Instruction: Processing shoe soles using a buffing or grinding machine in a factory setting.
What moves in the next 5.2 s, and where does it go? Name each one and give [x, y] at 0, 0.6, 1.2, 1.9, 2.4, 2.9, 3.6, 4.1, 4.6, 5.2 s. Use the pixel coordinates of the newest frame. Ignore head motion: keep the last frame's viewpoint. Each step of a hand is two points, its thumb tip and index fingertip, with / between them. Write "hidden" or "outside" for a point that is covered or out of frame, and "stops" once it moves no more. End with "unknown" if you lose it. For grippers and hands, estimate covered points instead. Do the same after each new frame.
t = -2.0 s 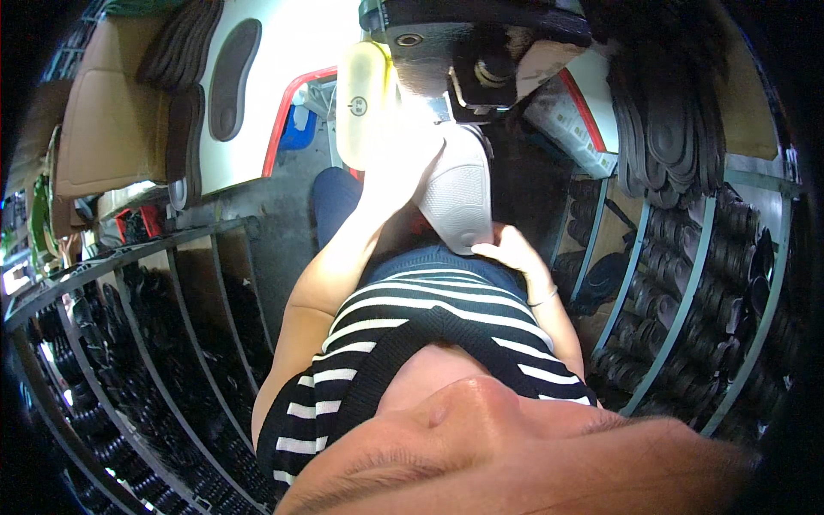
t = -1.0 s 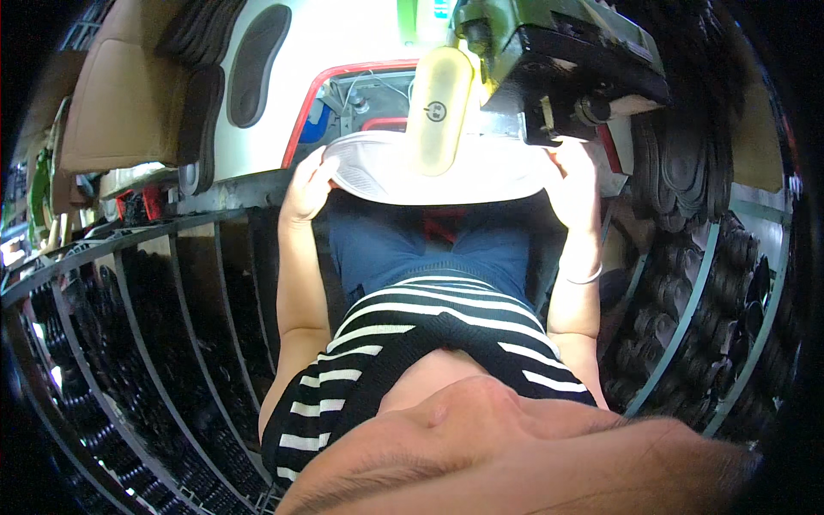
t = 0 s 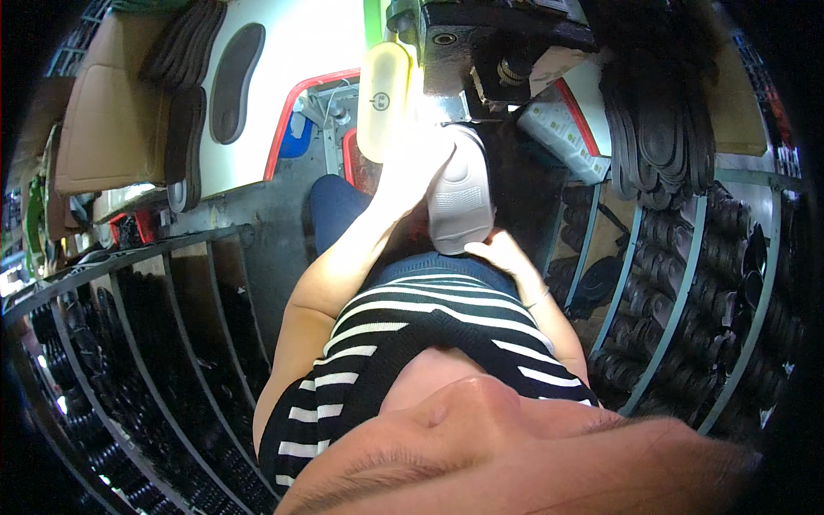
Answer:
dark rubber shoe sole: [460, 191] [450, 192] [496, 159] [418, 184] [366, 177] [181, 151] stops
dark rubber shoe sole: hidden hidden hidden hidden hidden [626, 131] [608, 159] [593, 138] [482, 189] [492, 177]
left hand: [450, 153]/[447, 140] [449, 144]/[440, 134] [412, 165]/[420, 154] [359, 235]/[369, 228] [353, 225]/[354, 218] [161, 205]/[176, 204] [430, 170]/[438, 163] [473, 174]/[480, 170] [468, 154]/[464, 132] [431, 154]/[431, 145]
right hand: [466, 249]/[466, 238] [445, 249]/[451, 245] [594, 143]/[595, 130] [477, 137]/[486, 137] [493, 128]/[504, 120] [632, 162]/[649, 168] [629, 206]/[624, 205] [619, 200]/[613, 196] [472, 243]/[470, 234] [543, 219]/[540, 200]

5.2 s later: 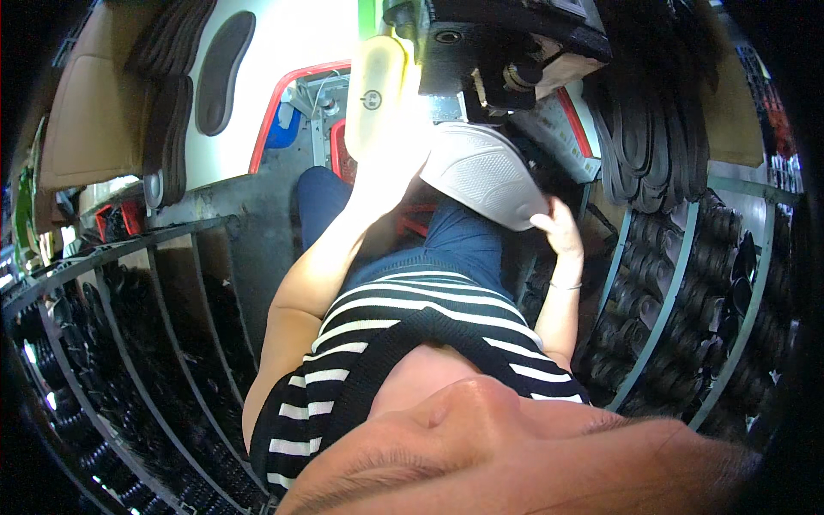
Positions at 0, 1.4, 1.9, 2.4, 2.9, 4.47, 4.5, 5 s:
dark rubber shoe sole: [480, 174] [447, 185] [507, 158] [432, 163] [399, 183] [159, 141] stops
dark rubber shoe sole: hidden hidden hidden hidden hidden [495, 184] [494, 185] [458, 185]
left hand: [418, 150]/[418, 140] [454, 142]/[451, 139] [430, 146]/[419, 119] [330, 167]/[340, 150] [336, 228]/[343, 217] [447, 155]/[455, 135] [449, 158]/[455, 136] [451, 139]/[442, 132]
right hand: [531, 217]/[528, 198] [449, 196]/[453, 175] [585, 153]/[585, 142] [538, 126]/[539, 109] [452, 134]/[455, 130] [537, 230]/[552, 198] [526, 231]/[537, 204] [443, 241]/[440, 236]

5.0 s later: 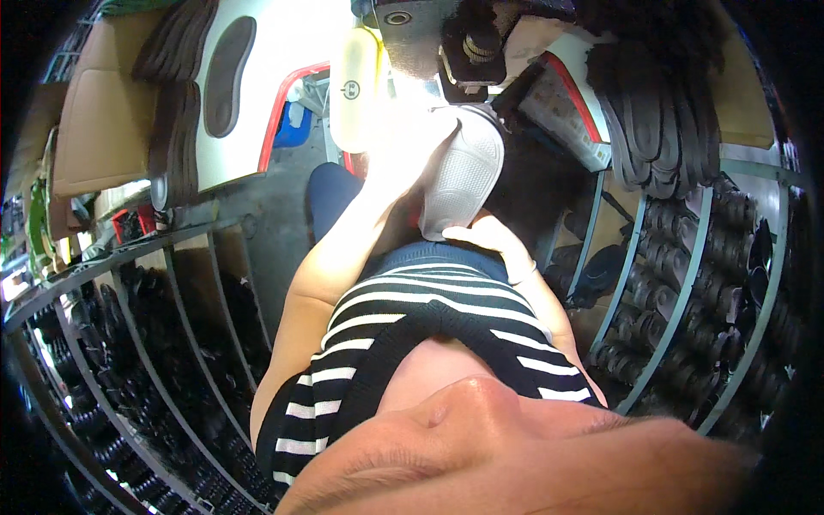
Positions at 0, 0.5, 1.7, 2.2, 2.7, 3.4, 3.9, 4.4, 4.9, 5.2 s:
dark rubber shoe sole: [463, 174] [493, 156] [429, 171] [470, 173] [490, 133] [406, 167] [420, 162] [416, 182] [198, 133] [168, 153]
left hand: [451, 127]/[442, 120] [419, 140]/[417, 122] [408, 191]/[413, 173] [434, 133]/[427, 121] [401, 149]/[411, 146] [326, 193]/[337, 182] [339, 194]/[347, 177] [373, 234]/[380, 223] [202, 208]/[200, 194] [150, 205]/[158, 193]
right hand: [453, 231]/[450, 226] [560, 186]/[562, 172] [456, 125]/[464, 117] [512, 221]/[510, 210] [594, 84]/[587, 75] [483, 123]/[481, 109] [504, 112]/[495, 94] [448, 126]/[453, 126] [612, 111]/[631, 105] [620, 129]/[641, 123]

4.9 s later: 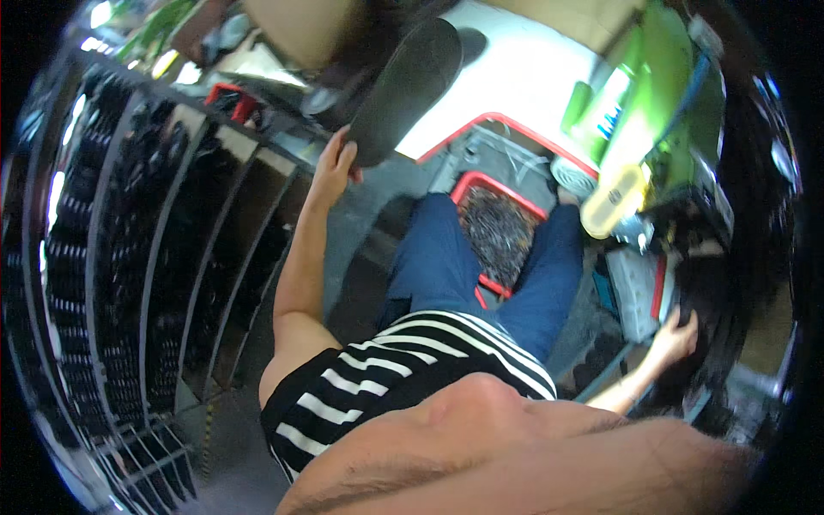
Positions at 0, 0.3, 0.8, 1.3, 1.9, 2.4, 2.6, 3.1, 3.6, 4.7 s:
dark rubber shoe sole: [404, 90] [358, 78] [361, 69] [361, 69] hidden hidden hidden hidden hidden hidden
dark rubber shoe sole: [469, 45] [469, 45] [469, 45] [460, 56] [376, 50] [353, 54] [362, 56] stops
dark rubber shoe sole: hidden hidden hidden hidden hidden hidden hidden hidden [605, 305] [573, 292]
left hand: [357, 146]/[360, 134] [310, 100]/[322, 97] [391, 85]/[391, 86] [453, 97]/[434, 60] [374, 108]/[355, 67] [357, 78]/[325, 58] [307, 96]/[297, 99] [345, 122]/[332, 118] [570, 299]/[584, 277] [574, 246]/[574, 238]
right hand: [677, 308]/[691, 311] [671, 324]/[687, 328] [672, 320]/[686, 326] [676, 322]/[686, 334] [679, 319]/[686, 331] [683, 322]/[694, 332] [683, 323]/[695, 333] [704, 340]/[704, 352] [650, 365]/[661, 350] [575, 351]/[577, 336]

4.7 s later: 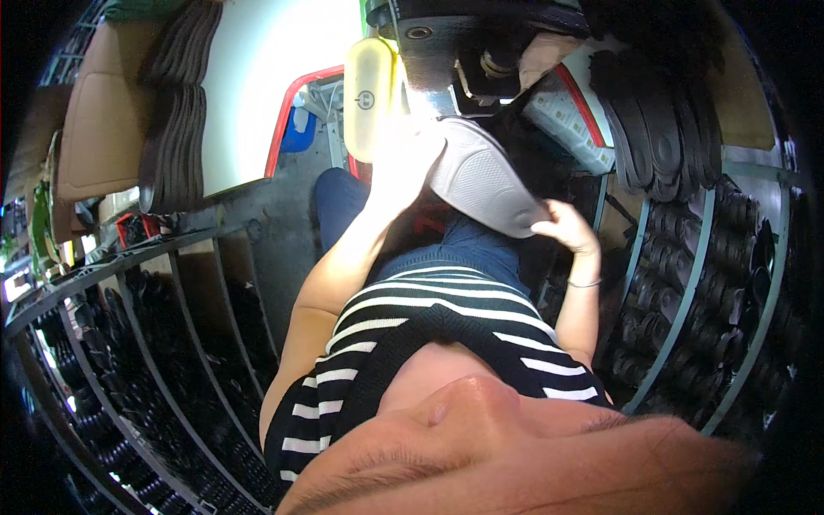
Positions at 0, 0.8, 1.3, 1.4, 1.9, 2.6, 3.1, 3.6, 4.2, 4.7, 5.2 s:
dark rubber shoe sole: [483, 179] [439, 161] [434, 175] [445, 176] [483, 176] [456, 156] [423, 179] [367, 147] [154, 151] [157, 144] [157, 144]
left hand: [439, 143]/[435, 133] [339, 159]/[349, 148] [394, 212]/[401, 194] [434, 189]/[440, 168] [442, 142]/[437, 133] [349, 174]/[367, 158] [372, 232]/[380, 221] [345, 213]/[348, 202] [129, 203]/[144, 202] [55, 275]/[56, 250] [56, 372]/[38, 327]
right hand: [534, 227]/[527, 210] [532, 122]/[531, 101] [459, 130]/[468, 124] [457, 129]/[466, 120] [518, 220]/[515, 208] [541, 133]/[540, 116] [476, 130]/[475, 124] [482, 132]/[489, 118] [538, 152]/[539, 149] [586, 146]/[585, 141] unknown

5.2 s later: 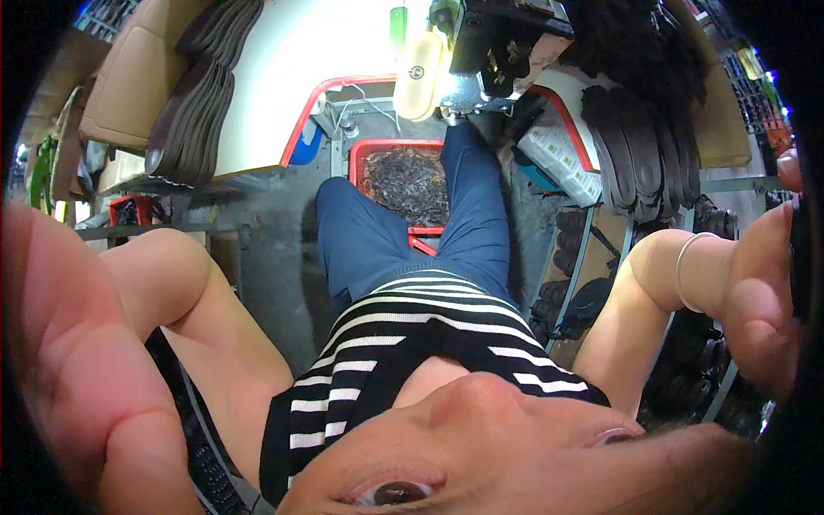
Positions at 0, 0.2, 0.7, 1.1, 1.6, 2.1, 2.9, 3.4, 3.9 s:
dark rubber shoe sole: hidden hidden hidden hidden [615, 140] [607, 139] [492, 194] [457, 195] [509, 168]
left hand: [44, 212]/[50, 160] [39, 216]/[42, 162] [39, 274]/[25, 222] [65, 209]/[61, 133] [113, 156]/[137, 46] [387, 179]/[396, 164] [454, 165]/[459, 154] [454, 141]/[448, 135] [430, 156]/[436, 145]

